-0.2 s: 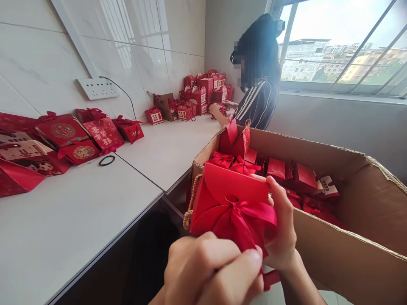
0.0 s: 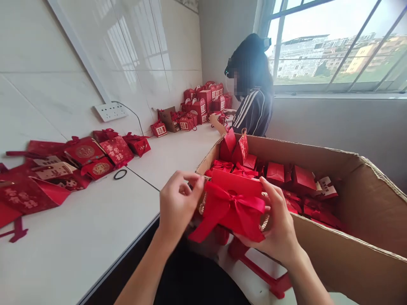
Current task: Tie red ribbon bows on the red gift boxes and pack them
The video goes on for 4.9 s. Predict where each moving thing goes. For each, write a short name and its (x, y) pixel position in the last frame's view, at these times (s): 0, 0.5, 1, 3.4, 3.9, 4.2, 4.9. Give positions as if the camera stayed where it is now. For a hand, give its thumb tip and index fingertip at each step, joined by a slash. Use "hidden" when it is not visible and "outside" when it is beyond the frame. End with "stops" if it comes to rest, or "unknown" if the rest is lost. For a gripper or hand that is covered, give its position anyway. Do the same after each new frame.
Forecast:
plain red gift box with ribbon bow and rope handles: (233, 206) (261, 183) (267, 174) hidden hidden hidden hidden
left hand: (199, 182)/(199, 185) (233, 190)/(236, 188) (237, 194)/(237, 195) (118, 218)/(114, 221) (106, 218)/(107, 221) (96, 233)/(102, 232) unknown
right hand: (236, 226)/(262, 179) (284, 182)/(271, 181) (286, 174)/(267, 175) unknown

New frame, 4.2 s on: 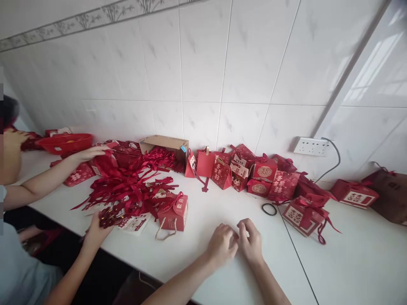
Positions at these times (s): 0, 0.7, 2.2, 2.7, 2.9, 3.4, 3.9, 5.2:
red gift box with gold characters, ribbon and rope handles: (173, 212) (173, 212) (173, 212) (190, 206) (194, 213) (198, 212) (219, 213) (219, 214)
right hand: (241, 223)/(238, 230) (309, 240)/(311, 218) (319, 265)/(315, 274) (301, 304)/(294, 295) (302, 303)/(293, 294) (303, 303)/(293, 292) (303, 303)/(293, 300) outside

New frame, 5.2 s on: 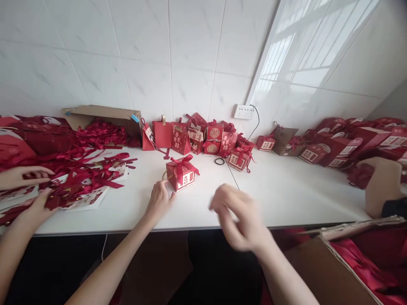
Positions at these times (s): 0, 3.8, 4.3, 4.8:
red gift box with gold characters, ribbon and rope handles: (181, 174) (202, 203) stops
left hand: (172, 191)/(169, 182) (195, 184)/(197, 185) (193, 190)/(193, 191) (195, 191)/(194, 186)

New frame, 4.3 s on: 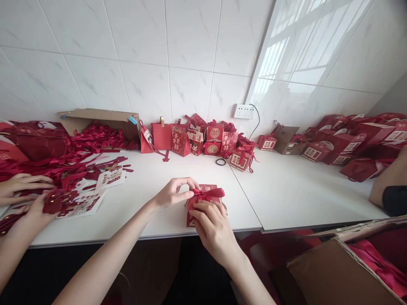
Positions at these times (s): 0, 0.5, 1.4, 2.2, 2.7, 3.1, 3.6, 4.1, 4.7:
red gift box with gold characters, ribbon and rope handles: (205, 204) (203, 203) (200, 205) (203, 200) (203, 200) (198, 199) (198, 204) (201, 207) (199, 210)
left hand: (194, 192)/(195, 193) (197, 193)/(196, 187) (185, 183)/(189, 180) (166, 182)/(167, 190) (154, 169)/(151, 177) (142, 166)/(135, 181) (160, 165)/(158, 164) (193, 203)/(184, 201) (184, 200)/(175, 206)
right hand: (199, 216)/(189, 211) (200, 217)/(192, 214) (258, 197)/(249, 198) (276, 190)/(270, 192) (274, 169)/(271, 171) (267, 159)/(265, 158) (292, 196)/(279, 213) (213, 197)/(221, 203) (218, 192)/(223, 208)

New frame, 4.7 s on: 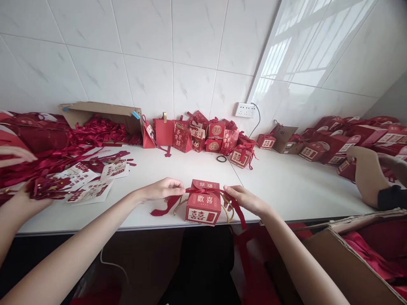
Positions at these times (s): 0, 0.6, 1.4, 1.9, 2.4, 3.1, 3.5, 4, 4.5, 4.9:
red gift box with gold characters, ribbon and rope handles: (203, 202) (204, 203) (202, 206) (204, 211) (206, 208) (203, 204) stops
left hand: (189, 192)/(180, 198) (190, 197)/(186, 197) (162, 173)/(150, 180) (194, 117)/(210, 129) (160, 122)/(157, 135) (196, 192)/(187, 198) (194, 193)/(181, 200) (188, 197)/(180, 203) stops
right hand: (222, 186)/(225, 202) (220, 188)/(229, 200) (244, 161)/(248, 169) (238, 129)/(218, 135) (274, 137)/(271, 163) (215, 197)/(228, 199) (221, 198)/(228, 208) (224, 200)/(229, 211) (223, 200)/(226, 211) (224, 197)/(224, 211)

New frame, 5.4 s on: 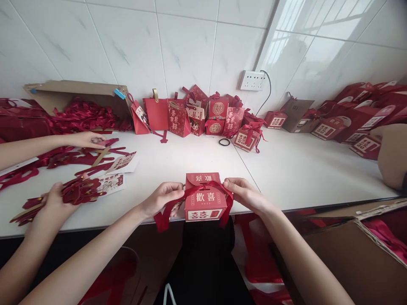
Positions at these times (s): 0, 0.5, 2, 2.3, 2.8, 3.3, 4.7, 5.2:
left hand: (186, 191)/(176, 201) (184, 184)/(174, 191) (185, 192)/(175, 196) (184, 192)/(172, 194) (185, 192)/(172, 193) (188, 193)/(172, 194) (194, 196)/(183, 204) (194, 196)/(183, 204)
right hand: (222, 182)/(227, 193) (224, 190)/(232, 193) (224, 191)/(227, 197) (224, 190)/(227, 197) (224, 190)/(227, 197) (221, 190)/(224, 195) (217, 189)/(224, 196) (217, 190)/(224, 196)

